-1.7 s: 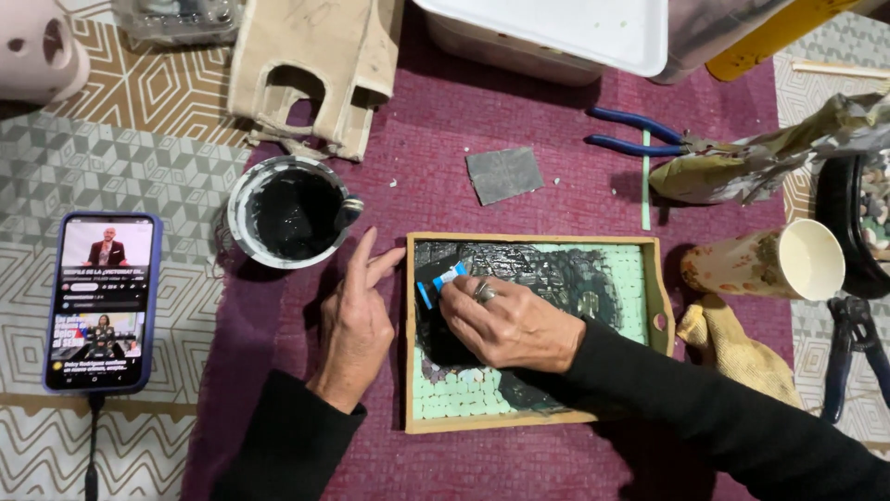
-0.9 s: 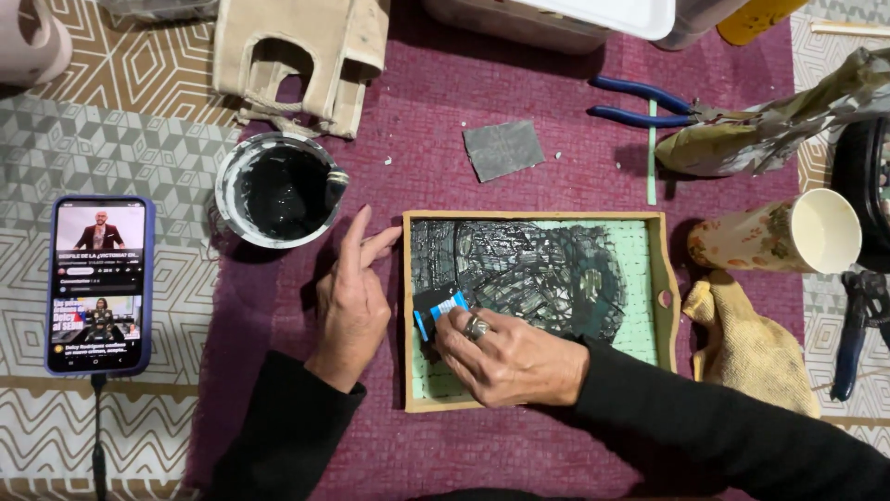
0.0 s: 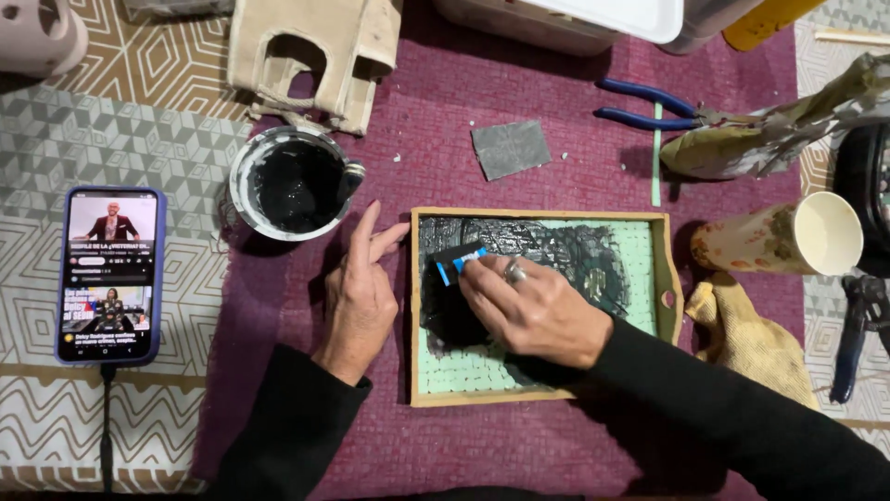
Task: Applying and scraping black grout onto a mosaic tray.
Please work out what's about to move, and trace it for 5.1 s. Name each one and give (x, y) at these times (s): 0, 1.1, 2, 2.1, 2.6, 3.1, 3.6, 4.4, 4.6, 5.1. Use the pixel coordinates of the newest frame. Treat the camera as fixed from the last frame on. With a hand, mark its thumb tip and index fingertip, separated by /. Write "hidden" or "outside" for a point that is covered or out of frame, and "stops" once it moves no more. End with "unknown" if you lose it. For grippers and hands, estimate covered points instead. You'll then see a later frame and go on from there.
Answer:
small blue plastic scraper card: (460, 262) (448, 342) (484, 266) (485, 270) (456, 344) (467, 358) (470, 330) (478, 318) (486, 321) (511, 345)
right hand: (467, 287)/(465, 285) (470, 386)/(455, 368) (497, 289)/(492, 281) (497, 291)/(491, 288) (469, 390)/(453, 363) (491, 401)/(469, 379) (500, 360)/(489, 349) (501, 345)/(491, 339) (507, 360)/(496, 351) (548, 392)/(522, 372)

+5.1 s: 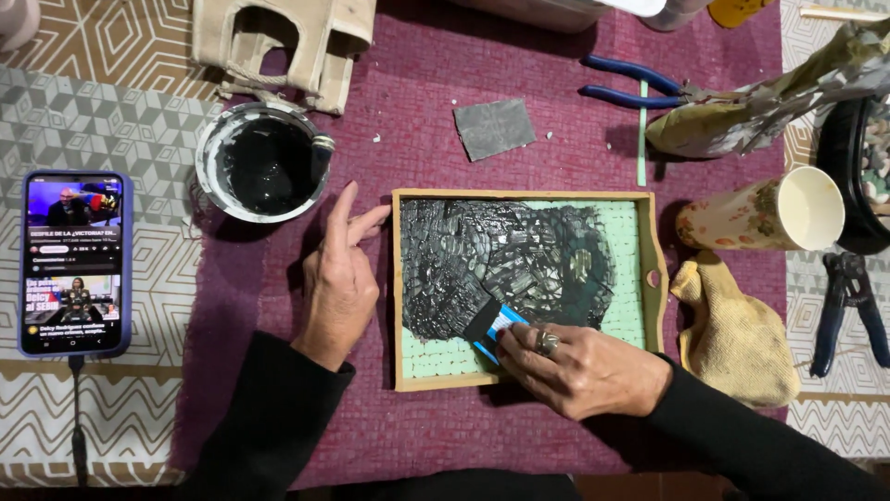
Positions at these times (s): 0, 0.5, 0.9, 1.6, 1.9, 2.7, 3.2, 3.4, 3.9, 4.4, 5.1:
small blue plastic scraper card: (492, 327) (500, 284) (501, 300) (472, 284) (440, 246) (425, 318) (427, 331) (428, 340) (436, 335) (420, 335) (418, 345)
right hand: (530, 373)/(503, 354) (512, 303)/(502, 299) (521, 317)/(515, 317) (482, 309)/(477, 305) (446, 268)/(443, 264) (446, 358)/(432, 335) (452, 369)/(435, 347) (460, 378)/(440, 359) (484, 366)/(455, 353) (453, 364)/(442, 358) (463, 370)/(448, 374)

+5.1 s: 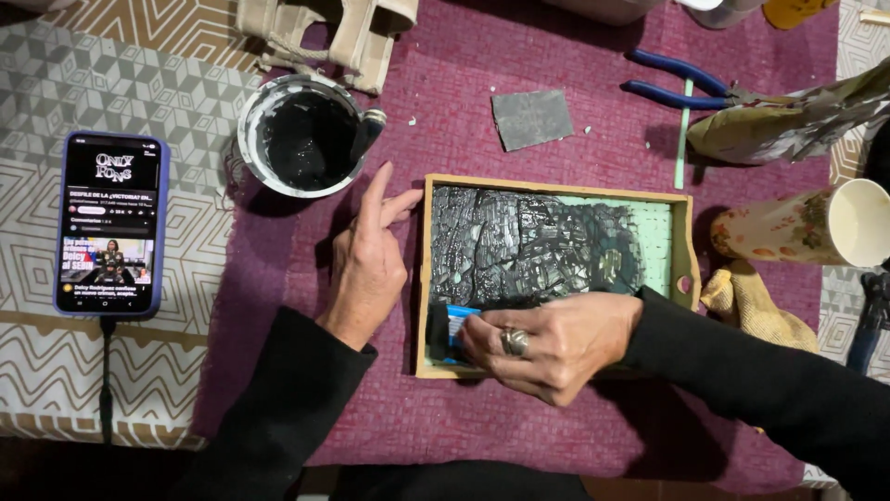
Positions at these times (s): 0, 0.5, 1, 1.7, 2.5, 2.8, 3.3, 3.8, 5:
small blue plastic scraper card: (451, 331) (451, 327) (486, 330) (485, 319) (496, 315) (524, 325) (486, 324) (514, 333) (508, 281)
right hand: (496, 360)/(480, 362) (489, 352)/(480, 350) (521, 356)/(509, 356) (520, 341)/(511, 344) (521, 353)/(512, 347) (561, 356)/(545, 350) (517, 354)/(515, 352) (548, 345)/(539, 342) (527, 298)/(530, 301)

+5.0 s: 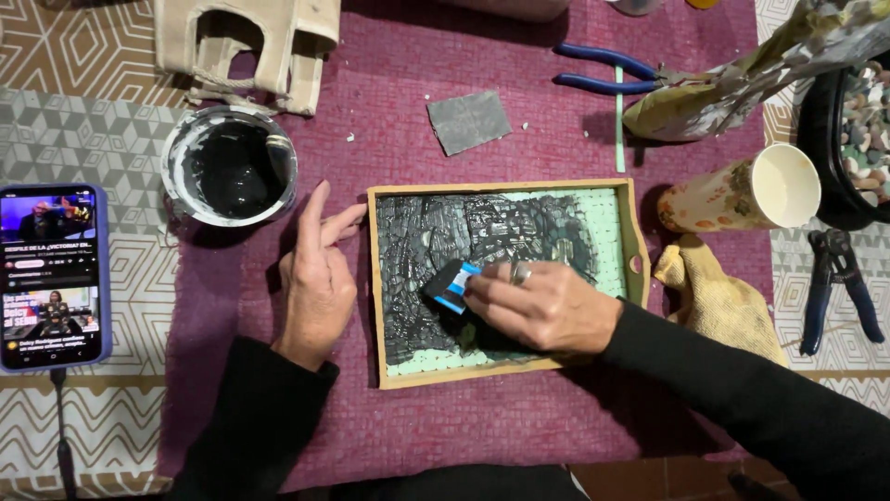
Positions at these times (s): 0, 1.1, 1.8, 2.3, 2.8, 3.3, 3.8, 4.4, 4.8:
small blue plastic scraper card: (451, 285) (489, 322) (455, 257) (506, 311) (511, 218) (510, 213) (519, 209) (521, 210) (524, 219)
right hand: (470, 300)/(474, 302) (537, 347)/(505, 330) (475, 285)/(473, 275) (533, 340)/(533, 339) (517, 244)/(514, 238) (515, 238)/(513, 236) (527, 233)/(522, 230) (526, 232)/(523, 227) (530, 246)/(524, 238)

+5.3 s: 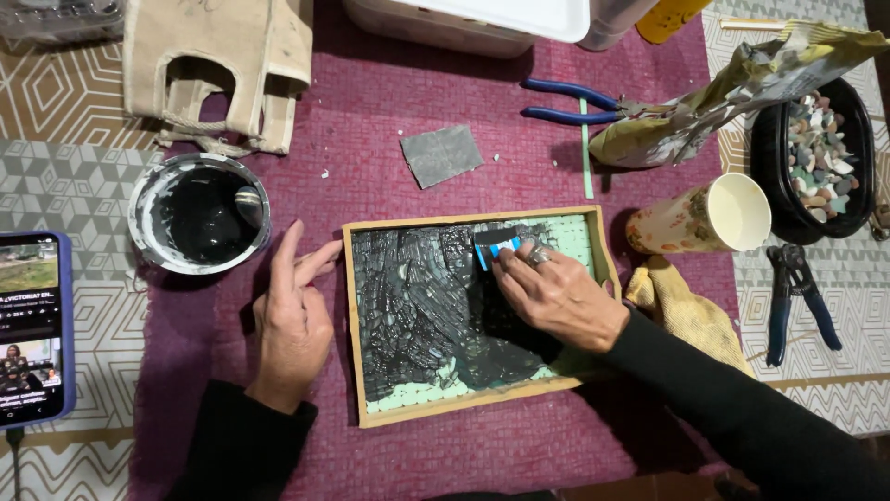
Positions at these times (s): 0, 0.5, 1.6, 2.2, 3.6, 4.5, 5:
small blue plastic scraper card: (496, 246) (489, 247) (529, 235) (532, 235) (559, 277) (575, 46) outside
left hand: (303, 288)/(296, 218) (305, 289)/(296, 219) (305, 289)/(294, 220) (306, 289)/(296, 222) (311, 293)/(300, 227) (435, 317)/(442, 320) (259, 269)/(4, 275)
right hand: (502, 271)/(502, 270) (495, 274)/(487, 267) (538, 258)/(533, 254) (541, 262)/(535, 256) (583, 284)/(578, 275) (589, 70)/(587, 51) outside

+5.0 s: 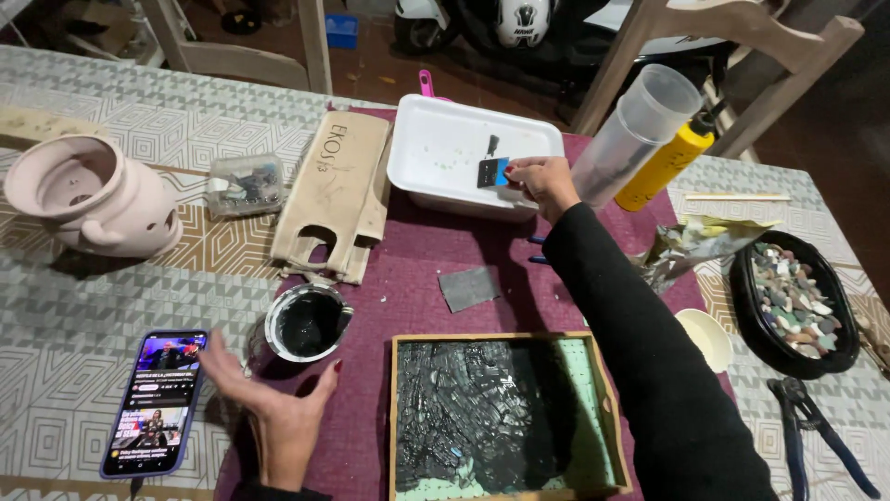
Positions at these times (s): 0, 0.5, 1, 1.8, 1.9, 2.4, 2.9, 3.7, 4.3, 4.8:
small blue plastic scraper card: (495, 173) (504, 180) (492, 201) (517, 205) stops
plastic tub of black grout: (305, 323) (302, 319) (300, 326) (416, 395) (432, 405) (457, 412) (461, 406) (469, 389) (372, 347) (366, 346)
metal spoon with dark handle: (343, 315) (343, 315) (343, 315) (455, 427) (459, 426) (491, 421) (538, 448) (558, 438) (656, 432) (636, 423)
left hand: (333, 367)/(203, 353) (337, 353)/(228, 325) (335, 351)/(229, 320) (420, 400)/(384, 364) (436, 408)/(401, 373) (457, 424)/(451, 385) (471, 425)/(479, 399) (476, 408)/(463, 359) (402, 357)/(339, 334) (396, 365)/(335, 335)
right hand: (512, 174)/(508, 171) (524, 179)/(523, 181) (507, 197)/(520, 204) (483, 463)/(451, 423) (486, 465)/(453, 430) (537, 460)/(499, 426) (536, 456)/(515, 430) (596, 462)/(575, 436) (683, 466)/(673, 440) (637, 458)/(640, 430)

